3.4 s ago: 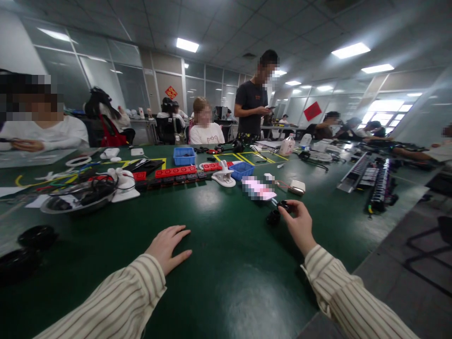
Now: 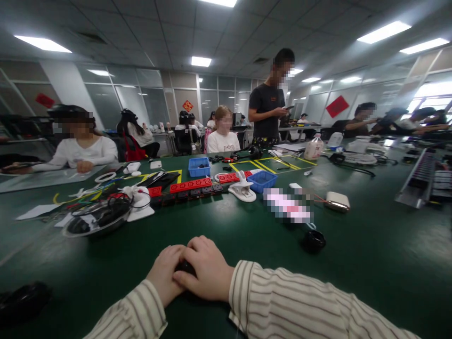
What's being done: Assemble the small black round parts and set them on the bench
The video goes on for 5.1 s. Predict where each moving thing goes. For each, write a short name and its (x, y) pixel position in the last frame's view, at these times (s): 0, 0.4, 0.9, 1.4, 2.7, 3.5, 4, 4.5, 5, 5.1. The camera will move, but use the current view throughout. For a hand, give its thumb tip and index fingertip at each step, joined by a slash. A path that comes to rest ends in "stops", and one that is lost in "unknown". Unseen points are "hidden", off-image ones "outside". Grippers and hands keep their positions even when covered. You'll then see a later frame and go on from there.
right hand: (175, 278)/(183, 264) (184, 281)/(178, 277) (177, 285)/(179, 264) (184, 300)/(181, 303) (179, 279)/(183, 266) (178, 280)/(184, 260) (184, 297)/(184, 295) (187, 274)/(182, 268) (191, 281)/(189, 286) (190, 280)/(187, 285)

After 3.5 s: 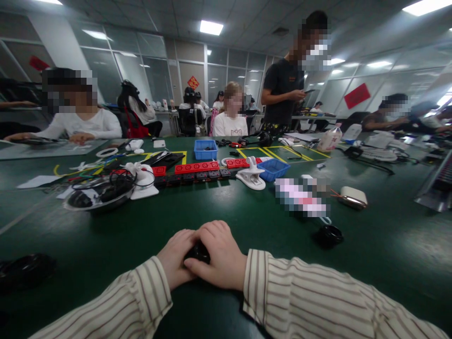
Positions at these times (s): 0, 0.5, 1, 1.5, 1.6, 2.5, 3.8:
small black round plastic part: (198, 253) (191, 260) (194, 257) (191, 258) (190, 259) (189, 259) (198, 252)
right hand: (187, 265)/(193, 245) (194, 283)/(193, 281) (196, 259)/(191, 253) (200, 268)/(198, 272) (200, 267)/(196, 271) (200, 267)/(196, 271) (192, 263)/(191, 240)

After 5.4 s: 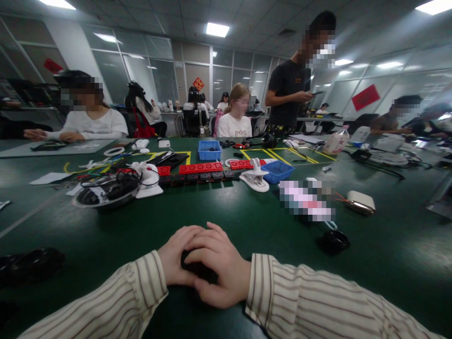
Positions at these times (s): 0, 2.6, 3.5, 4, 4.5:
small black round plastic part: (196, 265) (201, 260) (210, 261) (206, 267) (206, 261)
left hand: (201, 282)/(207, 239) (209, 281)/(205, 250) (196, 263)/(211, 242) (194, 281)/(215, 255) (203, 268)/(214, 249)

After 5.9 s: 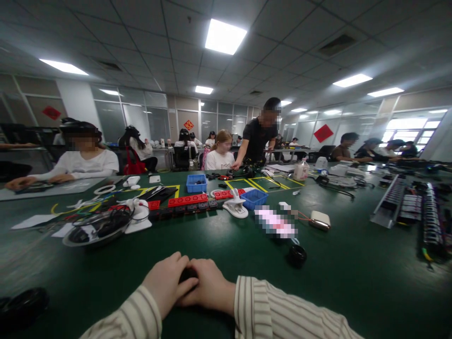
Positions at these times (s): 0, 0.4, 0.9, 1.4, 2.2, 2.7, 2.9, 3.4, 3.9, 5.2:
small black round plastic part: (187, 277) (188, 281) (188, 279) (189, 285) (187, 282) (189, 284) (188, 279) (190, 289) (187, 281) (186, 288)
left hand: (191, 278)/(189, 274) (190, 283)/(199, 272) (189, 278)/(190, 274) (177, 292)/(198, 278) (185, 287)/(195, 272) (183, 290)/(194, 280) (193, 279)/(185, 276) (176, 295)/(196, 283) (194, 280)/(183, 276) (183, 291)/(195, 278)

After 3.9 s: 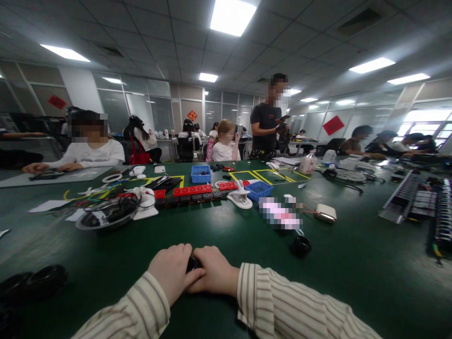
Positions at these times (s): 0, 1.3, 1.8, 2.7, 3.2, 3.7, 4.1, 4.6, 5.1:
left hand: (200, 265)/(189, 261) (190, 274)/(201, 263) (196, 269)/(190, 265) (182, 275)/(197, 267) (194, 266)/(194, 259) (190, 271)/(196, 264) (197, 266)/(193, 256) (188, 277)/(193, 264) (198, 269)/(195, 258)
right hand: (185, 292)/(195, 268) (189, 296)/(185, 271) (185, 298)/(190, 273) (189, 295)/(189, 273) (188, 295)/(192, 272) stops

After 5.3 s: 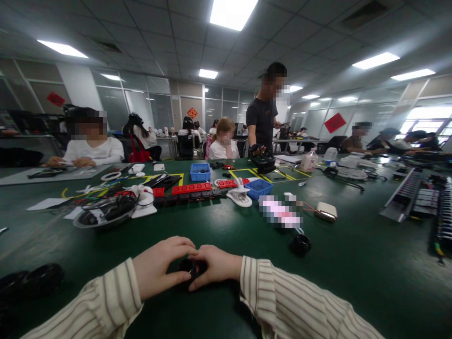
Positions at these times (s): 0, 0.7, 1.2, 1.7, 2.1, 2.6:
left hand: (187, 273)/(199, 258) (193, 265)/(189, 262) (182, 277)/(200, 260) (195, 262)/(184, 257) (185, 271)/(202, 260) (196, 268)/(194, 257)
right hand: (190, 295)/(191, 273) (182, 293)/(185, 268) (190, 293)/(183, 268) (183, 285)/(189, 261) (187, 287)/(181, 262) (183, 290)/(182, 258)

